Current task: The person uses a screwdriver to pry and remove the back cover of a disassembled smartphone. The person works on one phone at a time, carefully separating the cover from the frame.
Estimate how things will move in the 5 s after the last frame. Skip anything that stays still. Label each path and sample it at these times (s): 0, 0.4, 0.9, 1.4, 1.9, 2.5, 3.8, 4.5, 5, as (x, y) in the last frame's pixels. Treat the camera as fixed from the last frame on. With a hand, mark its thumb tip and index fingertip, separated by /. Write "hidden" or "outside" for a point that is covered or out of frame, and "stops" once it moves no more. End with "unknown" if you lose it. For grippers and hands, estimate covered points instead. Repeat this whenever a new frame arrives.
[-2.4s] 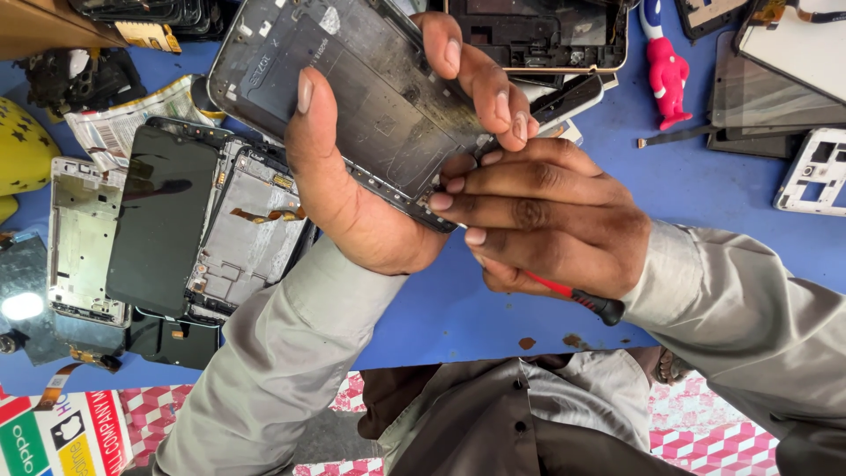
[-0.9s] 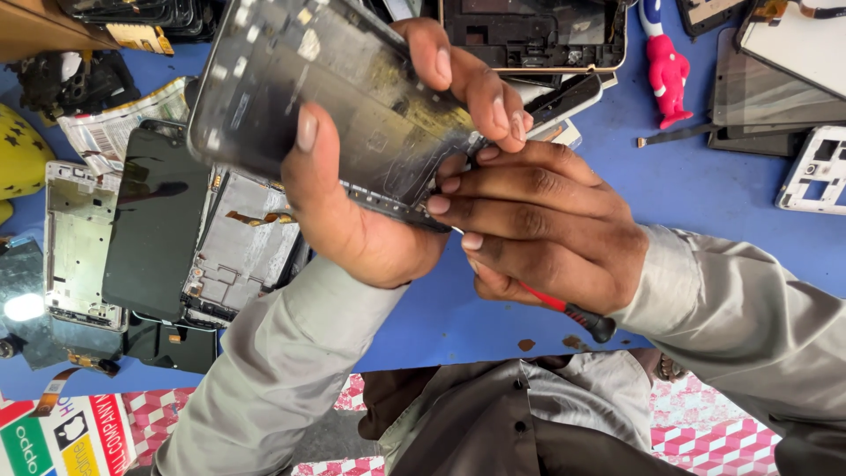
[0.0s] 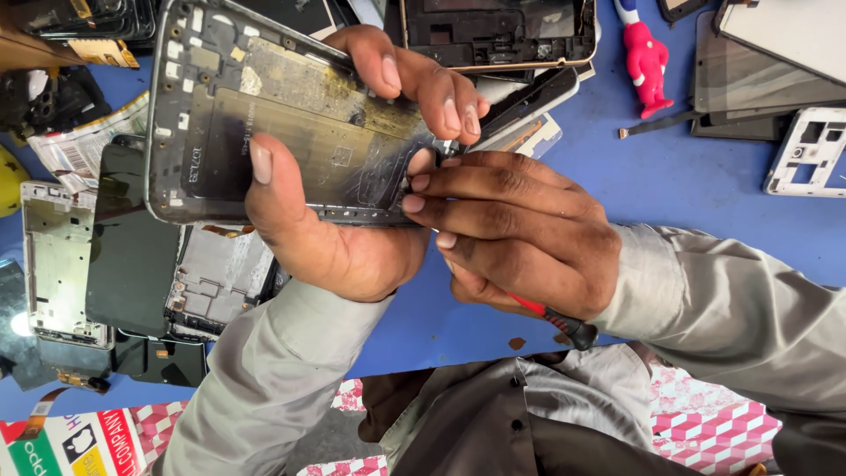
gray smartphone back housing: (301, 126) (314, 126) (337, 123) (364, 129) (353, 119) (341, 125) (316, 122) (320, 115) (312, 115)
red and black screwdriver: (518, 299) (525, 298) (544, 287) (553, 273) (551, 265) (533, 288) (524, 294) (529, 294) (516, 292)
left hand: (263, 123)/(383, 104) (267, 121)/(388, 105) (301, 126)/(414, 117) (307, 135)/(421, 117) (249, 121)/(421, 120) (185, 125)/(418, 125) (178, 166)/(404, 144) (183, 145)/(402, 144) (206, 145)/(398, 140)
right hand: (444, 241)/(458, 240) (449, 228)/(467, 239) (472, 211)/(491, 228) (487, 209)/(493, 225) (467, 234)/(480, 225) (456, 267)/(476, 245) (450, 242)/(455, 245) (449, 248)/(454, 248) (444, 238)/(446, 237)

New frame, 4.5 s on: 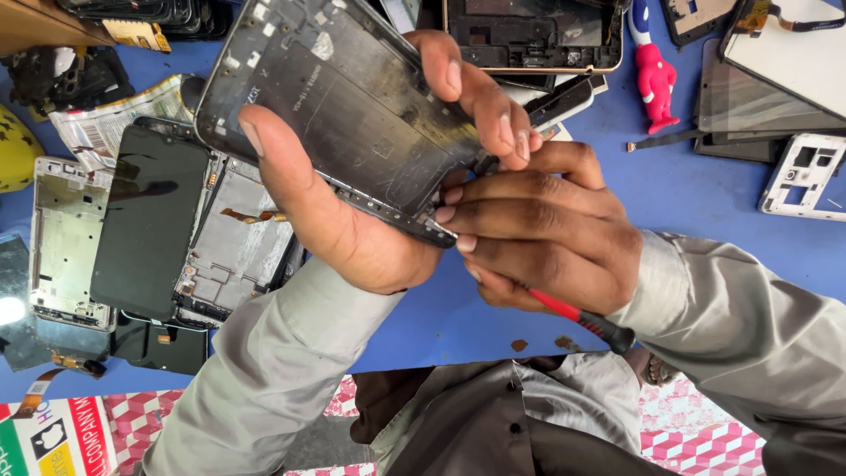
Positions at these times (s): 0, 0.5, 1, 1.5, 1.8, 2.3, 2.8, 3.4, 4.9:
gray smartphone back housing: (350, 106) (342, 105) (336, 112) (332, 110) (334, 110) (345, 103) (345, 112) (364, 115) (362, 104)
red and black screwdriver: (542, 296) (529, 294) (528, 290) (539, 299) (532, 297) (526, 291) (538, 298) (627, 282) (556, 276)
left hand: (209, 127)/(427, 140) (233, 129)/(424, 136) (235, 126)/(418, 131) (193, 98)/(416, 132) (196, 94)/(417, 132) (222, 90)/(432, 126) (226, 91)/(444, 128) (250, 82)/(456, 117) (255, 89)/(470, 102)
right hand: (462, 248)/(470, 247) (457, 238)/(462, 236) (454, 231)/(458, 227) (458, 252)/(464, 244) (456, 255)/(463, 252) (461, 223)/(460, 231) (470, 265)/(473, 244) (652, 334)/(557, 192) (488, 235)/(481, 221)

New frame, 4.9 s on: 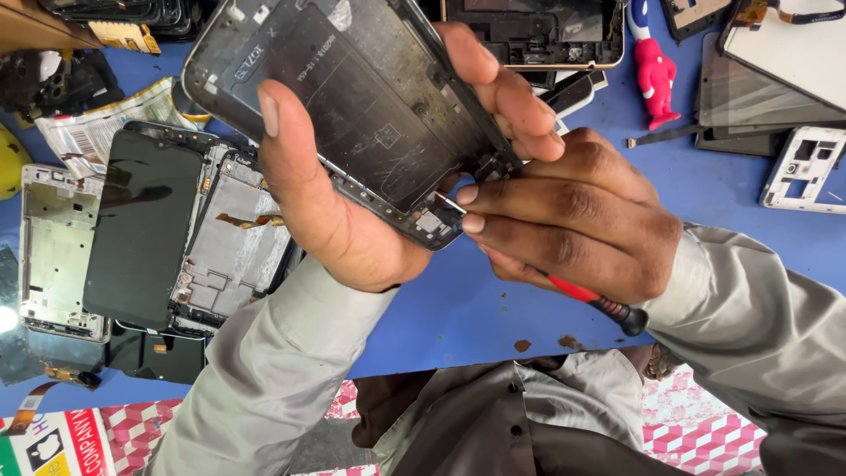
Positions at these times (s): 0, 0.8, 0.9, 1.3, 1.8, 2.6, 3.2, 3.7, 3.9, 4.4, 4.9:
red and black screwdriver: (553, 278) (565, 270) (561, 272) (565, 265) (570, 276) (569, 270) (575, 272) (570, 268) (572, 266) (566, 275) (586, 279)
left hand: (245, 95)/(464, 105) (257, 102)/(470, 108) (259, 103)/(470, 109) (263, 101)/(472, 108) (268, 95)/(473, 104) (272, 94)/(471, 111) (276, 100)/(469, 117) (284, 102)/(472, 119) (294, 102)/(475, 121) (296, 104)/(474, 120) (285, 108)/(465, 126)
right hand: (484, 237)/(477, 224) (485, 224)/(489, 226) (490, 216)/(496, 226) (490, 219)/(507, 225) (482, 230)/(505, 233) (487, 236)/(504, 230) (493, 245)/(512, 234) (489, 246)/(507, 234) (486, 245)/(505, 232) (478, 246)/(492, 238) (504, 274)/(515, 235)

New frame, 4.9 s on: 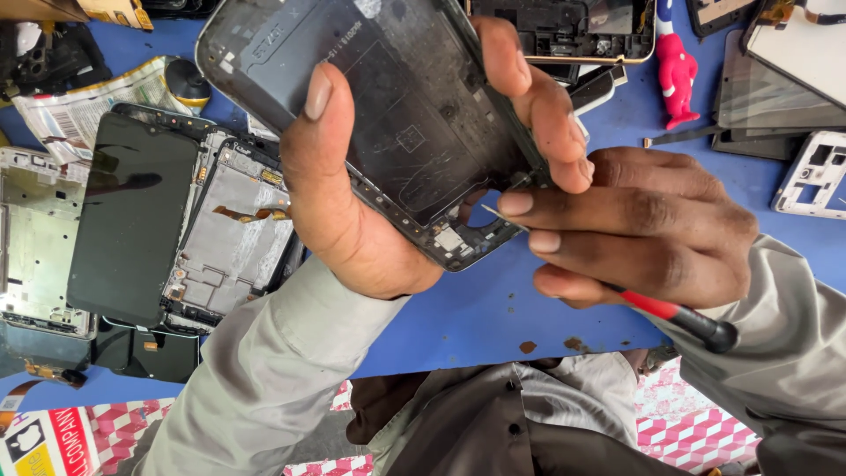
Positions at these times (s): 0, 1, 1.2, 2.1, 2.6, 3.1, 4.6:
gray smartphone back housing: (378, 111) (374, 109) (373, 107) (379, 109) (390, 105) (392, 107) (411, 159)
red and black screwdriver: (619, 290) (599, 305) (614, 312) (598, 302) (604, 274) (605, 276) (737, 380)
left hand: (318, 96)/(505, 122) (315, 102)/(492, 120) (312, 99)/(489, 117) (321, 101)/(490, 107) (357, 113)/(511, 110) (375, 118)/(518, 113) (316, 97)/(491, 134)
right hand: (526, 280)/(544, 240) (496, 266)/(509, 248) (488, 266)/(506, 252) (490, 267)/(515, 241) (502, 258)/(550, 233) (503, 251)/(547, 232) (668, 413)/(652, 302)

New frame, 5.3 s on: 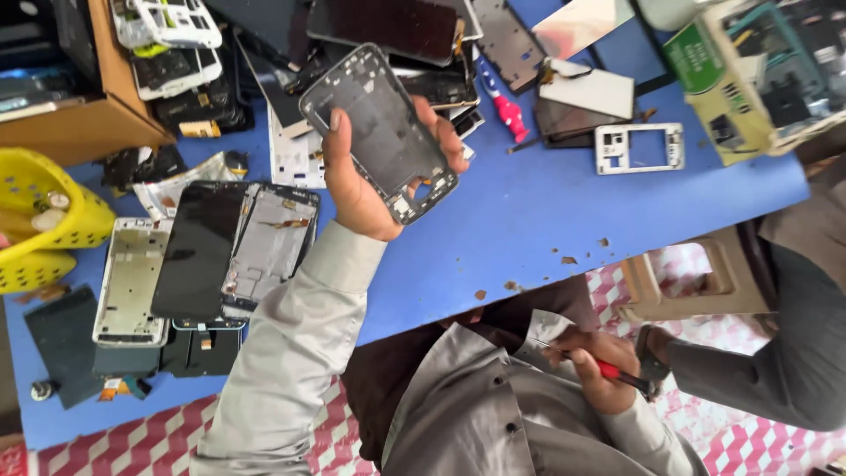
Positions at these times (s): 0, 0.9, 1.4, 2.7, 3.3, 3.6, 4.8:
gray smartphone back housing: (379, 132) (405, 124) (383, 141) (343, 158) (336, 181) (334, 177) (321, 176)
red and black screwdriver: (598, 366) (632, 388) (675, 359) (492, 221) (482, 225) (481, 223) (481, 233)
left hand: (328, 113)/(424, 127) (331, 107)/(461, 113) (302, 125)/(442, 129) (274, 174)/(387, 152) (262, 203)/(379, 178) (281, 183)/(388, 172) (244, 217)/(369, 174)
right hand: (578, 350)/(563, 347) (601, 368)/(601, 358) (628, 339)/(642, 322) (469, 212)/(468, 201) (465, 220)/(461, 212) (463, 219)/(458, 209) (460, 241)/(458, 224)

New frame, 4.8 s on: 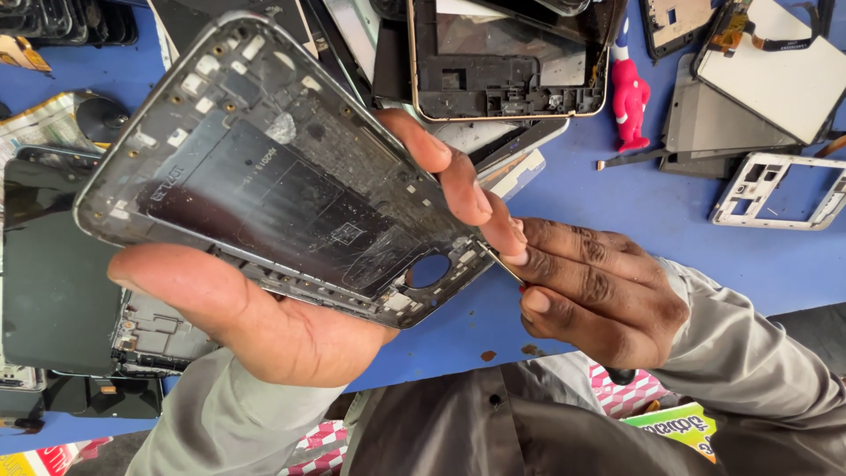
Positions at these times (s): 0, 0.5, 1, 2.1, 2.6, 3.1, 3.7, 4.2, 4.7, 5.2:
gray smartphone back housing: (280, 185) (290, 186) (302, 196) (328, 191) (327, 185) (330, 189) (393, 226) (426, 254) (418, 240) (432, 258)
red and black screwdriver: (562, 320) (573, 324) (599, 339) (590, 330) (594, 327) (616, 316) (676, 294) (682, 283) (688, 260) (705, 246)
left hand: (80, 280)/(394, 207) (100, 274)/(400, 203) (95, 284)/(400, 194) (124, 273)/(441, 234) (129, 237)/(431, 212) (122, 237)/(422, 200) (251, 282)/(490, 191) (332, 317)/(500, 206) (304, 280)/(495, 199) (350, 335)/(502, 201)
right hand: (516, 300)/(530, 291) (528, 297)/(542, 288) (549, 304)/(573, 290) (535, 302)/(556, 287) (533, 296)/(552, 289) (562, 290)/(572, 282) (665, 310)/(616, 253) (655, 278)/(606, 236) (685, 255)/(617, 225) (682, 249)/(667, 191)

